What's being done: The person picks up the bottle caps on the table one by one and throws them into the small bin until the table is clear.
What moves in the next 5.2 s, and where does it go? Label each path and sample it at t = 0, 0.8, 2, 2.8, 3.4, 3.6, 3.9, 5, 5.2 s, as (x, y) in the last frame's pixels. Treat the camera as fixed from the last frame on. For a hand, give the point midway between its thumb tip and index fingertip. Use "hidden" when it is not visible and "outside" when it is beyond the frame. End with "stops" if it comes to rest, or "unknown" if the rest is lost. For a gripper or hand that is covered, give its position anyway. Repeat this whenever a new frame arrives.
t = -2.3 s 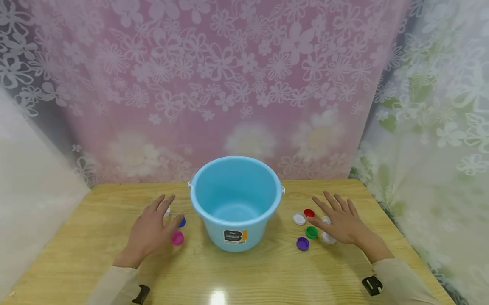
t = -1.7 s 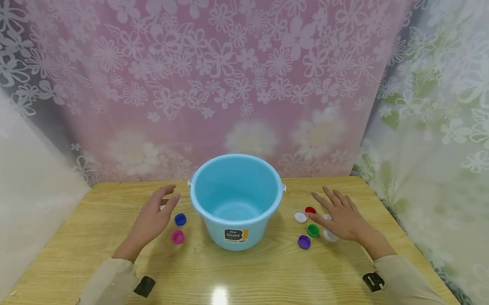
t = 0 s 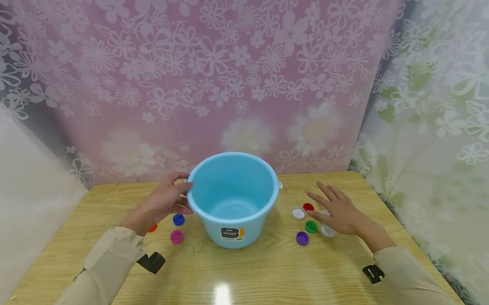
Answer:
purple bottle cap: hidden (338, 210) (342, 209) (335, 191) (308, 165) (296, 161) (268, 163) (232, 185) (233, 187)
right hand: (314, 203) (325, 200) (342, 210) (335, 190) (308, 166) (295, 162) (268, 165) (232, 188) (233, 191)

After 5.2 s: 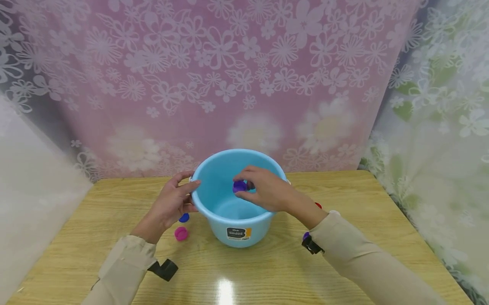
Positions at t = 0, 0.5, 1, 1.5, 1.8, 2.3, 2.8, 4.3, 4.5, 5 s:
purple bottle cap: (240, 187) (241, 192) (241, 194) (238, 218) hidden hidden hidden hidden hidden hidden
small white bottle cap: (335, 216) (335, 216) (335, 216) (335, 216) (335, 216) (335, 216) (335, 216) (335, 214) (334, 214) (339, 204)
right hand: (240, 190) (241, 194) (242, 196) (243, 196) (243, 193) (250, 175) (306, 174) (335, 215) (335, 213) (340, 205)

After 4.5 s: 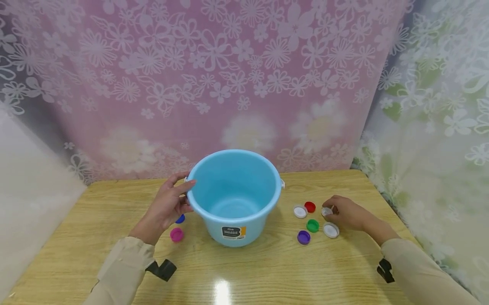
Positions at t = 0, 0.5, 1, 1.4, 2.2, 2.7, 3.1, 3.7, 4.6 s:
small white bottle cap: (327, 212) (331, 203) (333, 191) (332, 174) (319, 156) (296, 147) (270, 150) (246, 174) (241, 184)
right hand: (328, 212) (332, 203) (333, 191) (333, 176) (321, 158) (299, 149) (272, 153) (248, 176) (243, 187)

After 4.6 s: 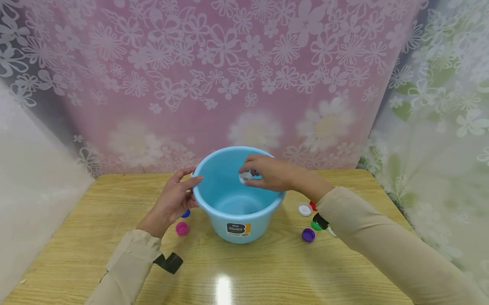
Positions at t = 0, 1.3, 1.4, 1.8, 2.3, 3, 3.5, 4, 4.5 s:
small white bottle cap: (245, 177) (248, 207) stops
red bottle cap: (313, 206) (313, 206) (313, 206) (313, 206) (313, 206) (313, 206) (314, 203) (315, 200) (322, 177)
right hand: (247, 180) (295, 158) (303, 160) (325, 180) (321, 196) (312, 203) (314, 206) (314, 202) (323, 178)

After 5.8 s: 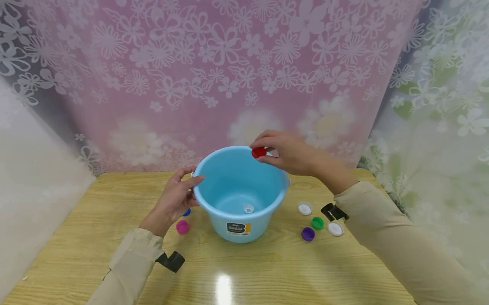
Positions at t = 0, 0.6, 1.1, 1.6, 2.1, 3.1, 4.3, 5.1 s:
red bottle cap: (259, 152) (250, 172) (249, 184) (234, 211) stops
large white bottle cap: (335, 229) (335, 229) (335, 229) (335, 229) (335, 229) (335, 229) (336, 226) (339, 210)
right hand: (259, 157) (250, 177) (250, 179) (276, 156) (336, 159) (338, 217) (333, 227) (339, 208)

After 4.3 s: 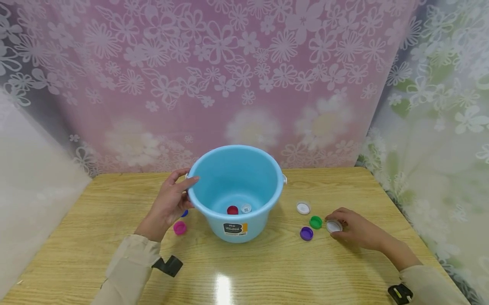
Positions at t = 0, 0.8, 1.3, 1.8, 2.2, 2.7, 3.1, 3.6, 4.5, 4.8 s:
large white bottle cap: (334, 225) (337, 209) (332, 175) (306, 155) (276, 154) (255, 168) (247, 174) (244, 178) hidden hidden
right hand: (332, 227) (337, 207) (333, 173) (308, 154) (278, 153) (256, 167) (248, 174) (245, 177) (248, 171) (271, 159)

